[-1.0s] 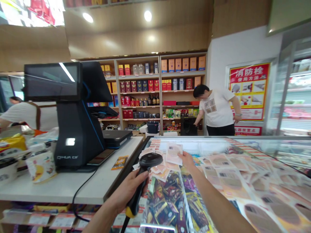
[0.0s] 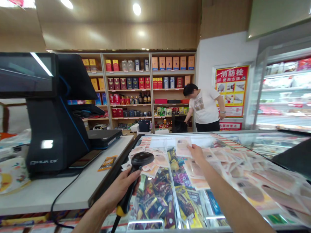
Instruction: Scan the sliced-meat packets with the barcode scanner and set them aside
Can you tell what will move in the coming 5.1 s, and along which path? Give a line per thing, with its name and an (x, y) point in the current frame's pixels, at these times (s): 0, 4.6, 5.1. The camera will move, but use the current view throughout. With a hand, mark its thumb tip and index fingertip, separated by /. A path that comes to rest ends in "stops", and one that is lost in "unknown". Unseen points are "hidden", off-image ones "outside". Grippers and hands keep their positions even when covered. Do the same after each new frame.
black and yellow barcode scanner: (134, 176) (129, 172) (124, 171)
left hand: (142, 170)/(140, 178) (137, 164)/(135, 174) (131, 166)/(129, 178)
right hand: (188, 146)/(188, 149) (195, 149)/(198, 142) (164, 159)/(161, 148)

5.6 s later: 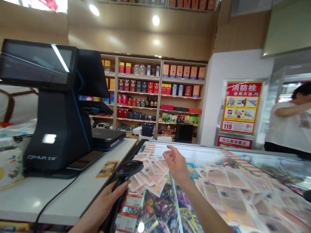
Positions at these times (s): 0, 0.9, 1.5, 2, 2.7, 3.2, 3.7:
black and yellow barcode scanner: (121, 186) (120, 195) (125, 194) (134, 205) (143, 192) (134, 193) (125, 192)
pink sliced-meat packet: hidden (167, 167) (168, 166) (175, 163) (177, 163) (195, 165) (200, 175)
left hand: (130, 181)/(127, 195) (129, 193)/(127, 206) (135, 187)/(129, 204) (144, 198)/(138, 213) (155, 184)/(149, 198) (145, 184)/(138, 199) (134, 184)/(130, 200)
right hand: (166, 159)/(167, 155) (171, 166)/(171, 166) (173, 163)/(173, 163) (181, 163)/(181, 163) (184, 162)/(183, 163) (202, 160)/(201, 160) (202, 165)/(202, 162)

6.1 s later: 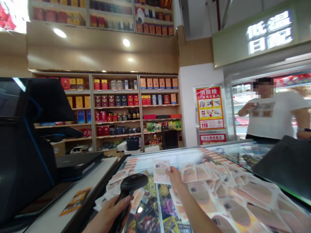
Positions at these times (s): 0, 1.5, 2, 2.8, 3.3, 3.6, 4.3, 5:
black and yellow barcode scanner: (124, 201) (77, 229) (100, 222) (98, 221) (113, 205) (106, 207) (92, 218) (111, 207)
pink sliced-meat packet: hidden (144, 184) (156, 177) (161, 173) (176, 172) (186, 176) hidden hidden
pink sliced-meat packet: hidden hidden hidden hidden hidden hidden (127, 192) (155, 173)
left hand: (133, 195)/(129, 213) (89, 214)/outside (112, 209)/(107, 228) (112, 204)/(108, 222) (124, 192)/(121, 204) (117, 193)/(114, 206) (101, 205)/(98, 221) (121, 195)/(119, 207)
right hand: (167, 171)/(165, 170) (149, 180)/(150, 179) (159, 176)/(160, 175) (165, 172)/(167, 172) (180, 169)/(182, 168) (189, 173)/(192, 167) (124, 203)/(132, 186) (159, 174)/(160, 175)

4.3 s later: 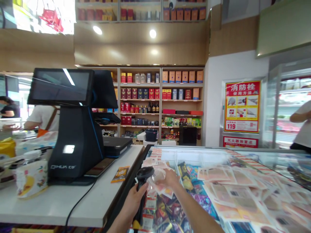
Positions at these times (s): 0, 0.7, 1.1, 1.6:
black and yellow barcode scanner: (141, 190) (162, 185) (174, 186) (171, 184)
pink sliced-meat packet: (159, 176) (186, 165) (192, 162) hidden
left hand: (148, 181)/(145, 193) (170, 178)/(168, 187) (184, 182)/(181, 193) (180, 180)/(176, 190)
right hand: (158, 185)/(163, 172) (191, 166)/(191, 168) (197, 164)/(197, 166) unknown

